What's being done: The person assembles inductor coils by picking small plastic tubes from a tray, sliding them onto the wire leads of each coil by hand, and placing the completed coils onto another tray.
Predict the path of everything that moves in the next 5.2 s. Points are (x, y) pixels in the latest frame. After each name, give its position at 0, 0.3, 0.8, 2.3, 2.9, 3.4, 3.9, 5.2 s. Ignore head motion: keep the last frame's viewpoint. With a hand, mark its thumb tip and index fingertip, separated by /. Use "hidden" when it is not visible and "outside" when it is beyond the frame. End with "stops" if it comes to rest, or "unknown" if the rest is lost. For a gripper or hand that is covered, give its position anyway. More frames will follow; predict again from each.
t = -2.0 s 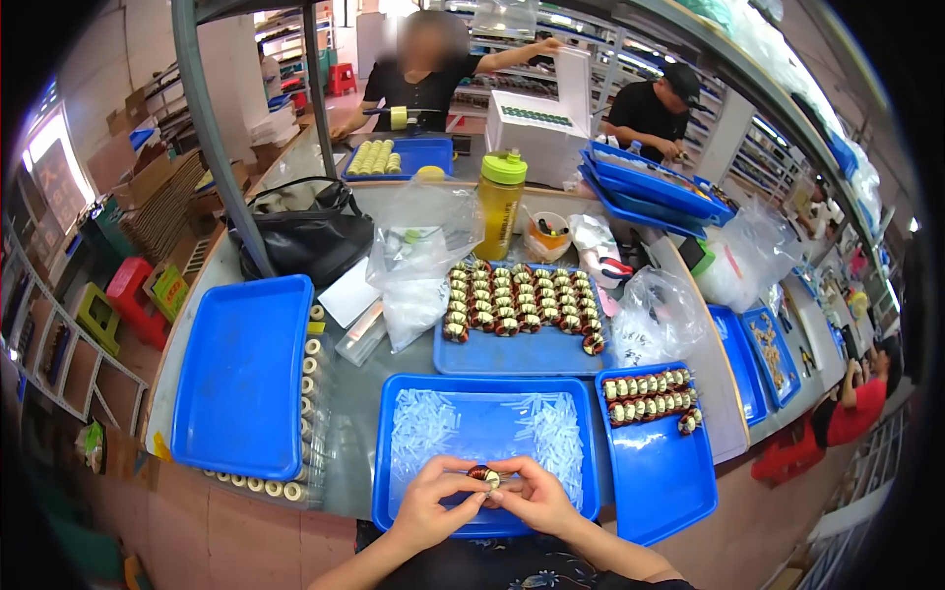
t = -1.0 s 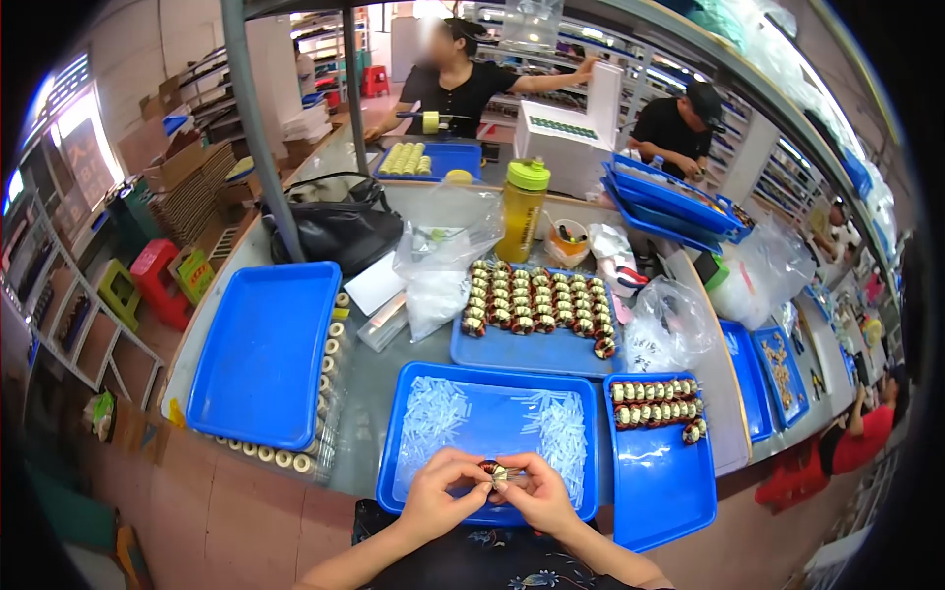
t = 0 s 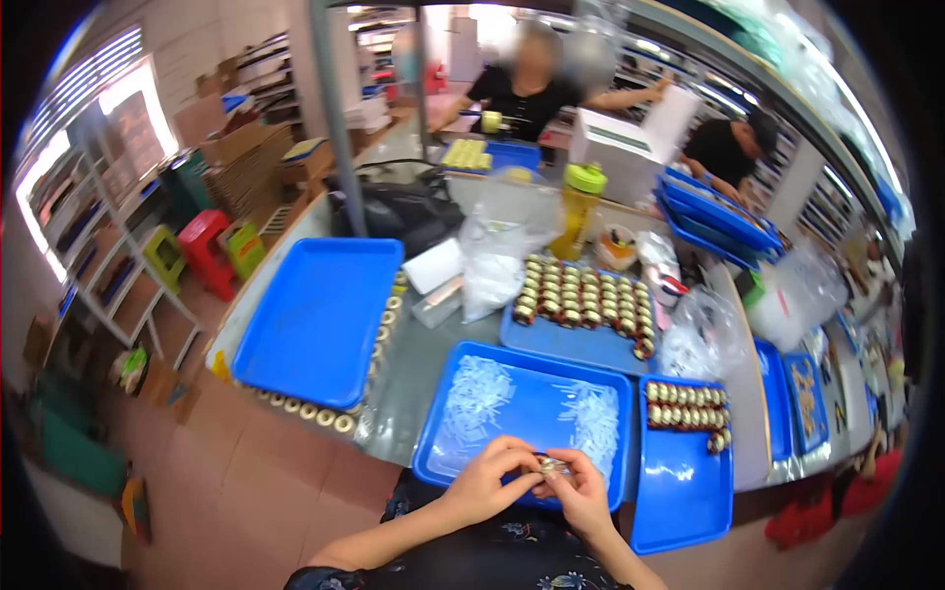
copper-wound ring inductor coil: (549, 468) (546, 465) (479, 457) (500, 454) (532, 455) (534, 468) (528, 478) (545, 429)
small translucent plastic tube: hidden hidden hidden (558, 468) hidden hidden hidden (541, 409)
left hand: (533, 478)/(535, 468) (537, 475)/(538, 463) (471, 456)/(472, 446) (489, 454)/(492, 447) (524, 454)/(522, 448) (527, 462)/(524, 457) (526, 463)/(525, 462) (503, 426)/(511, 417)
right hand: (546, 474)/(546, 455) (546, 472)/(542, 454) (542, 435)/(547, 440) (560, 467)/(561, 476) (519, 472)/(521, 436) (523, 480)/(515, 462) (527, 478)/(510, 466) (569, 410)/(527, 412)

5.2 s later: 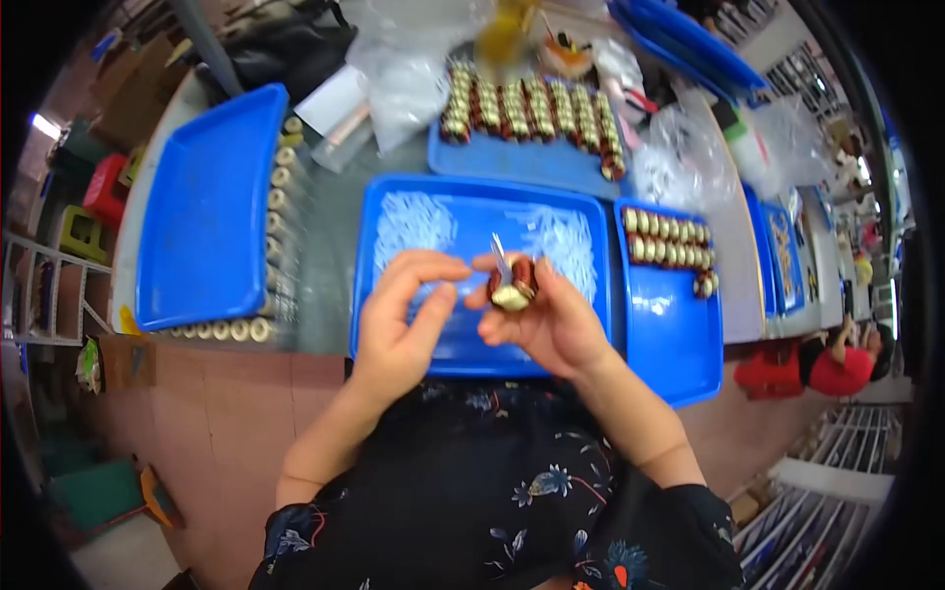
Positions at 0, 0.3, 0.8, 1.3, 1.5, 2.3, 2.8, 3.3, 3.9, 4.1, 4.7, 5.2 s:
copper-wound ring inductor coil: (511, 286) (507, 304) (509, 314) (499, 333) (498, 338) (497, 342) (492, 341) (504, 351) (512, 326) (513, 331) (516, 344) (548, 327)
small translucent plastic tube: (501, 257) (503, 279) hidden hidden hidden hidden hidden hidden hidden hidden hidden hidden
left hand: (449, 291)/(458, 275) (474, 300)/(480, 286) (478, 317)/(478, 310) (475, 343)/(482, 331) (475, 349)/(486, 333) (474, 352)/(485, 338) (474, 350)/(482, 337) (478, 340)/(494, 331) (483, 414)/(479, 390) unknown
right hand: (542, 255)/(481, 263) (526, 293)/(489, 277) (493, 344)/(492, 295) (492, 341)/(475, 325) (493, 341)/(475, 329) (488, 349)/(472, 339) (485, 346)/(467, 336) (501, 329)/(479, 340) (516, 325)/(489, 315) (512, 344)/(486, 334) (511, 343)/(489, 330) (523, 339)/(498, 323)

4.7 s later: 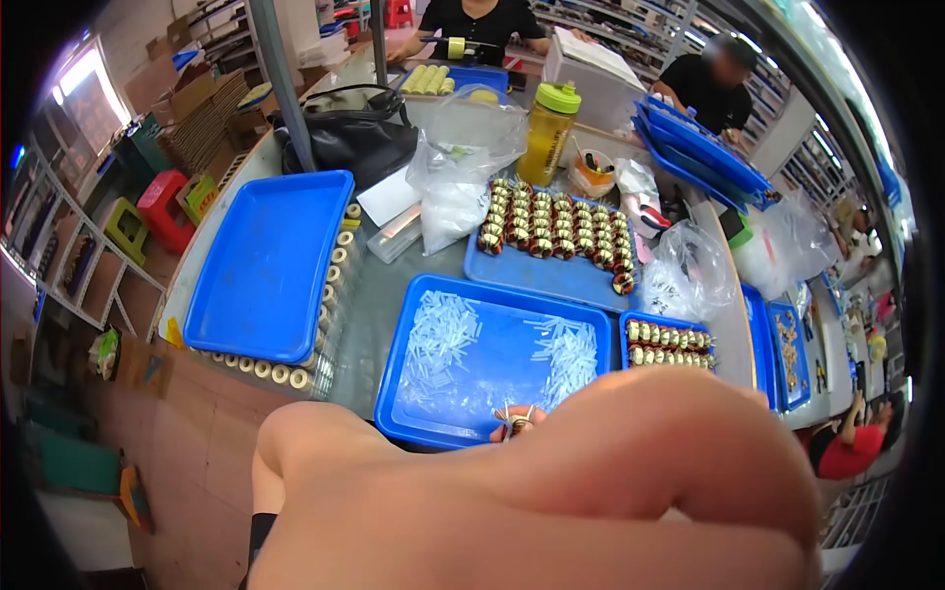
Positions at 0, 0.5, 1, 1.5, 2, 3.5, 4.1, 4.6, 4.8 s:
copper-wound ring inductor coil: (517, 428) (546, 415) (581, 398) (556, 414) (552, 406) (521, 432) (671, 430) (672, 428) (685, 421)
small translucent plastic tube: hidden hidden (568, 373) hidden hidden hidden (671, 410) hidden hidden
left hand: outside (642, 546)/(679, 534) (565, 388)/(570, 363) (553, 408)/(547, 404) (553, 408)/(560, 375) (522, 440)/(523, 410) (490, 434)/(501, 404) (464, 426)/(474, 412) (439, 415)/(446, 404)
right hand: (513, 426)/(496, 415) (523, 424)/(504, 409) (595, 384)/(554, 372) (535, 421)/(522, 412) (539, 422)/(534, 396) (507, 448)/(500, 404) (687, 429)/(657, 392) (689, 422)/(674, 404) (686, 419)/(694, 410)

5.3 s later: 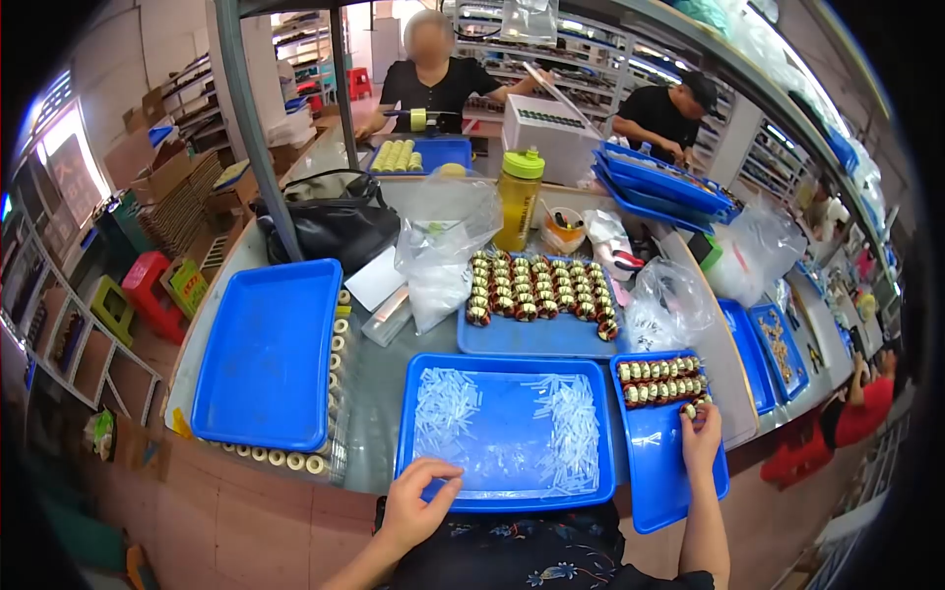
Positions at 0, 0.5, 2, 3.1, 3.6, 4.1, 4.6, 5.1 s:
copper-wound ring inductor coil: (607, 330) (607, 330) (589, 350) (523, 471) (517, 467) (522, 472) (515, 456) (513, 485)
left hand: (455, 482)/(455, 475) (446, 483)/(445, 477) (448, 490)/(437, 483) (542, 476)/(527, 455) (537, 473)/(521, 451) (544, 474)/(525, 450) (530, 465)/(515, 439) (537, 501)/(530, 477)
right hand: (686, 416)/(700, 406) (682, 418)/(704, 400) (607, 339)/(606, 328) (543, 459)/(543, 437) (538, 474)/(539, 457) (541, 453)/(538, 436) (523, 483)/(521, 468) (533, 483)/(531, 472)

